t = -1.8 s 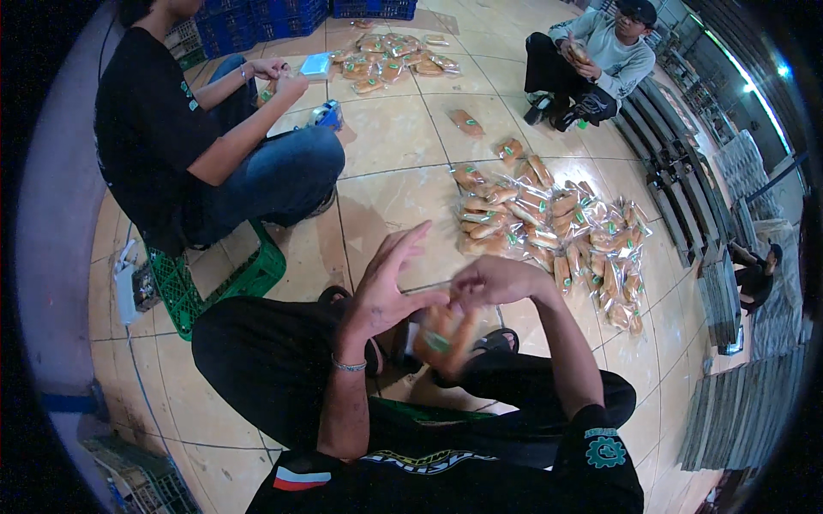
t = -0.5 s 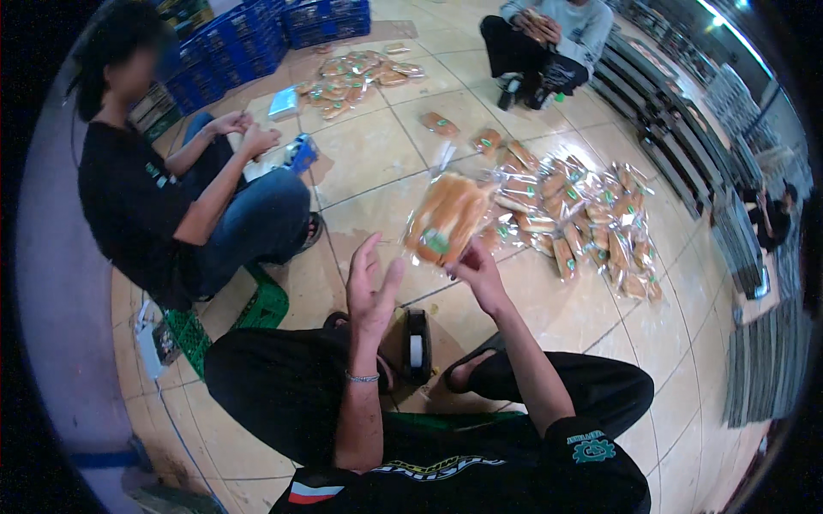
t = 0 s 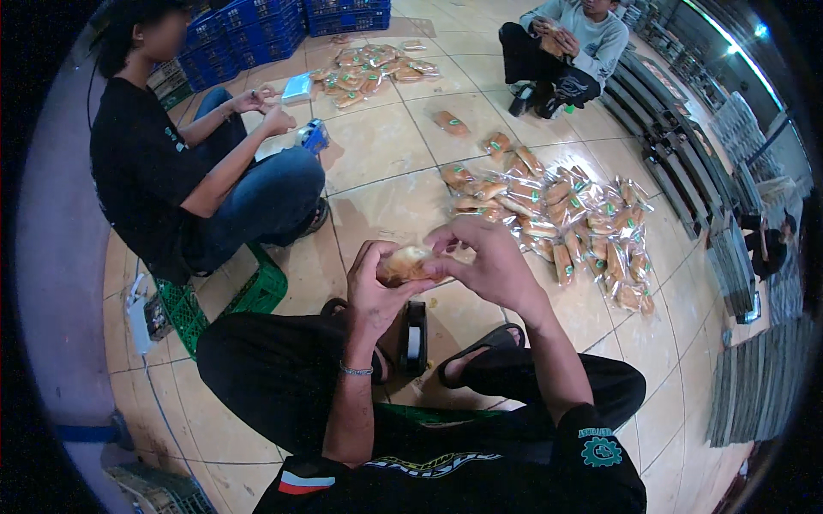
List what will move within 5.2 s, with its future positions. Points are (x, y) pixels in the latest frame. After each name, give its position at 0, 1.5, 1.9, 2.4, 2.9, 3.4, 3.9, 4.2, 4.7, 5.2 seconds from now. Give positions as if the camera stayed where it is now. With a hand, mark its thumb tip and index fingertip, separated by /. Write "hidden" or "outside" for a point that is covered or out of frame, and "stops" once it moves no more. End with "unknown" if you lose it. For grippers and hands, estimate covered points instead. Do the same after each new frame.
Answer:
clear bag of bread rolls: (406, 265) (424, 274) (415, 270) (431, 298) (428, 305) (432, 313) (439, 296) (439, 310) (429, 283) (443, 308)
left hand: (429, 278)/(401, 248) (418, 261)/(384, 222) (408, 260)/(368, 219) (416, 274)/(413, 256) (409, 272)/(408, 256) (423, 279)/(421, 270) (416, 276)/(415, 266) (420, 274)/(415, 271) (422, 274)/(416, 268) (419, 279)/(423, 281)
right hand: (433, 268)/(435, 222) (423, 277)/(426, 246) (429, 262)/(451, 212) (441, 263)/(435, 249) (440, 268)/(427, 257) (438, 272)/(438, 260) (445, 269)/(446, 260) (437, 270)/(442, 265) (451, 270)/(448, 260) (445, 275)/(454, 278)

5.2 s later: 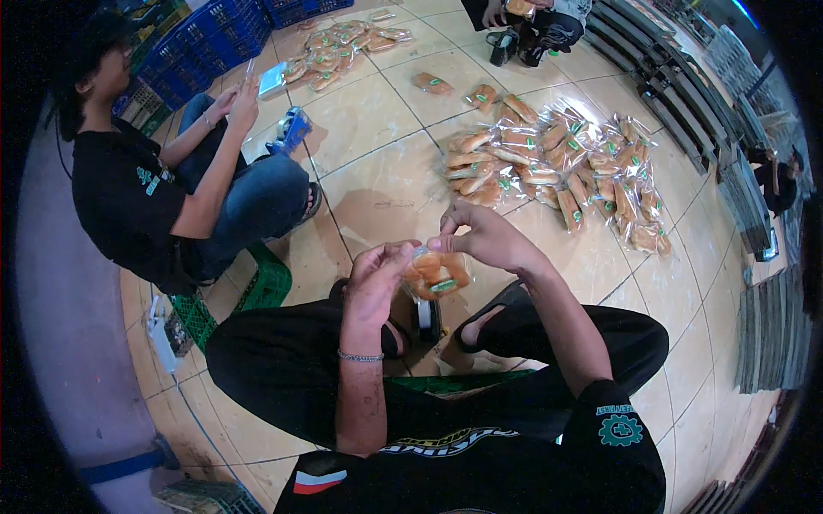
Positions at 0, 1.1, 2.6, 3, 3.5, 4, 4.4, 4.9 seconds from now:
clear bag of bread rolls: (435, 274) (369, 258) (357, 265) (383, 276) (377, 266) (376, 274) (444, 290) (284, 91)
small strip of clear tape: hidden hidden (443, 214) (402, 224) (400, 235) hidden hidden hidden
left hand: (409, 247)/(415, 248) (386, 242)/(366, 214) (361, 246)/(346, 224) (406, 264)/(400, 231) (391, 261)/(387, 236) (408, 275)/(387, 208) (395, 256)/(370, 220) (387, 241)/(376, 222)
right hand: (435, 239)/(446, 240) (431, 285)/(437, 289) (442, 218)/(441, 212) (408, 238)/(402, 214) (407, 236)/(404, 231) (412, 262)/(410, 239) (463, 271)/(442, 265) (481, 211)/(485, 178)

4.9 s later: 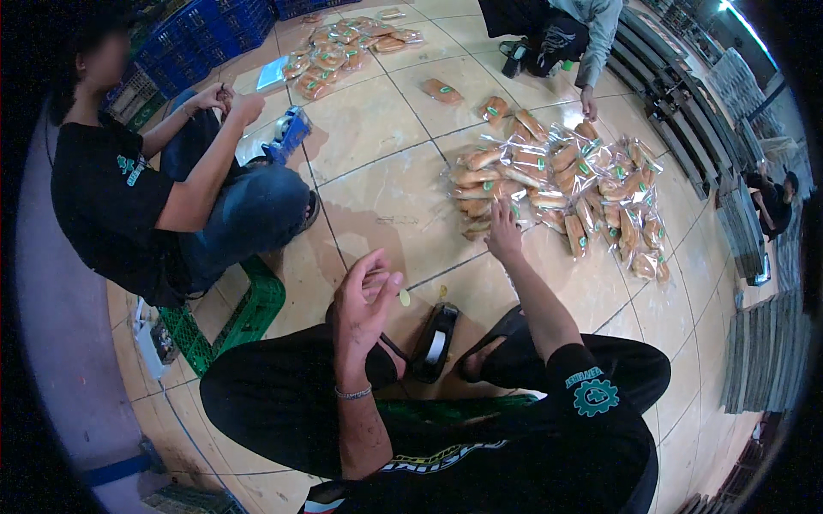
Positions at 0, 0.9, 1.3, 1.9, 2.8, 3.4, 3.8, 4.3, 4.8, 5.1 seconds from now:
clear bag of bread rolls: (481, 227) (430, 239) (425, 295) (413, 311) (419, 317) (430, 340) (431, 353) (439, 336) (434, 329) (420, 306)
left hand: (396, 273)/(384, 250) (453, 267)/(414, 231) (433, 278)/(413, 243) (401, 272)/(387, 248) (400, 281)/(386, 249) (399, 283)/(393, 270) (410, 289)/(411, 279) (410, 288)/(407, 276) (419, 286)/(412, 275) (411, 277)/(405, 277)
right hand: (484, 231)/(492, 198) (453, 222)/(454, 209) (444, 240)/(448, 199) (417, 295)/(413, 244) (431, 274)/(430, 234) (431, 282)/(422, 271) (432, 279)/(426, 257) (435, 276)/(435, 269) (435, 282)/(432, 274) (443, 266)/(431, 258)

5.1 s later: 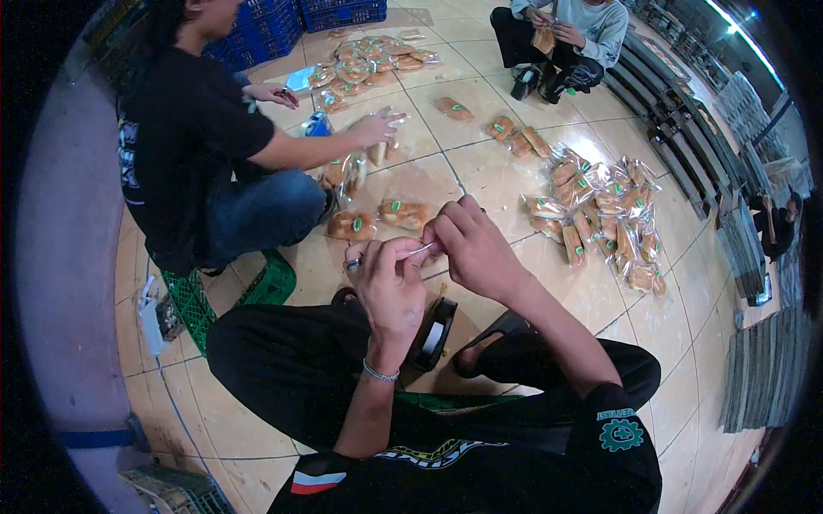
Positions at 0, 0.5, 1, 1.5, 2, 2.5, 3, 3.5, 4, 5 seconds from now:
clear bag of bread rolls: (422, 257) (437, 279) (431, 266) (408, 255) (403, 257) (406, 265) (421, 260) (439, 324) hidden hidden
small strip of clear tape: hidden hidden hidden hidden (451, 289) (434, 232) (420, 243) hidden hidden hidden
bunch of bagged bread rolls: (572, 208) (572, 208) (572, 208) (572, 208) (572, 208) (572, 208) (572, 208) (572, 208) (572, 208) (550, 209)
left hand: (417, 247)/(411, 245) (417, 248)/(420, 251) (437, 271)/(424, 234) (412, 251)/(391, 220) (409, 250)/(390, 220) (414, 260)/(403, 228) (404, 262)/(410, 237) (428, 279)/(409, 218) (407, 242)/(399, 223) (451, 269)/(448, 254)
right hand: (445, 241)/(434, 230) (439, 242)/(441, 246) (443, 266)/(436, 227) (443, 310)/(444, 314) (451, 282)/(453, 282) (436, 239)/(435, 223) (429, 241)/(426, 229) (445, 297)/(445, 282) (465, 201)/(468, 192) (559, 192)/(572, 189)

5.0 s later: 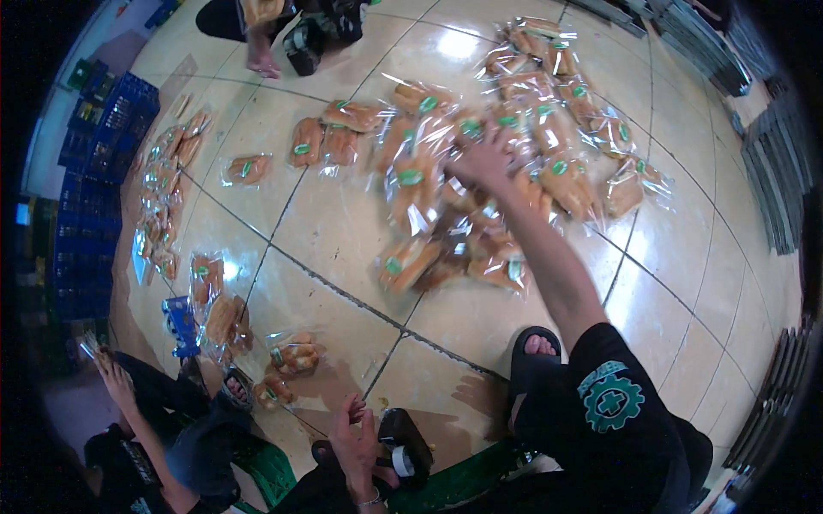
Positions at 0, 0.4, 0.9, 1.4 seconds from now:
bunch of bagged bread rolls: (444, 193) (368, 270) stops
bunch of bagged bread rolls: (598, 164) (598, 164) (572, 173) (398, 289)
left hand: (367, 410)/(353, 393) (405, 420)/(384, 390) (410, 429)/(387, 404) (412, 424)/(390, 399)
right hand: (440, 158)/(458, 132) (458, 136)/(492, 119) (561, 147)/(584, 131) (395, 276)/(397, 245)

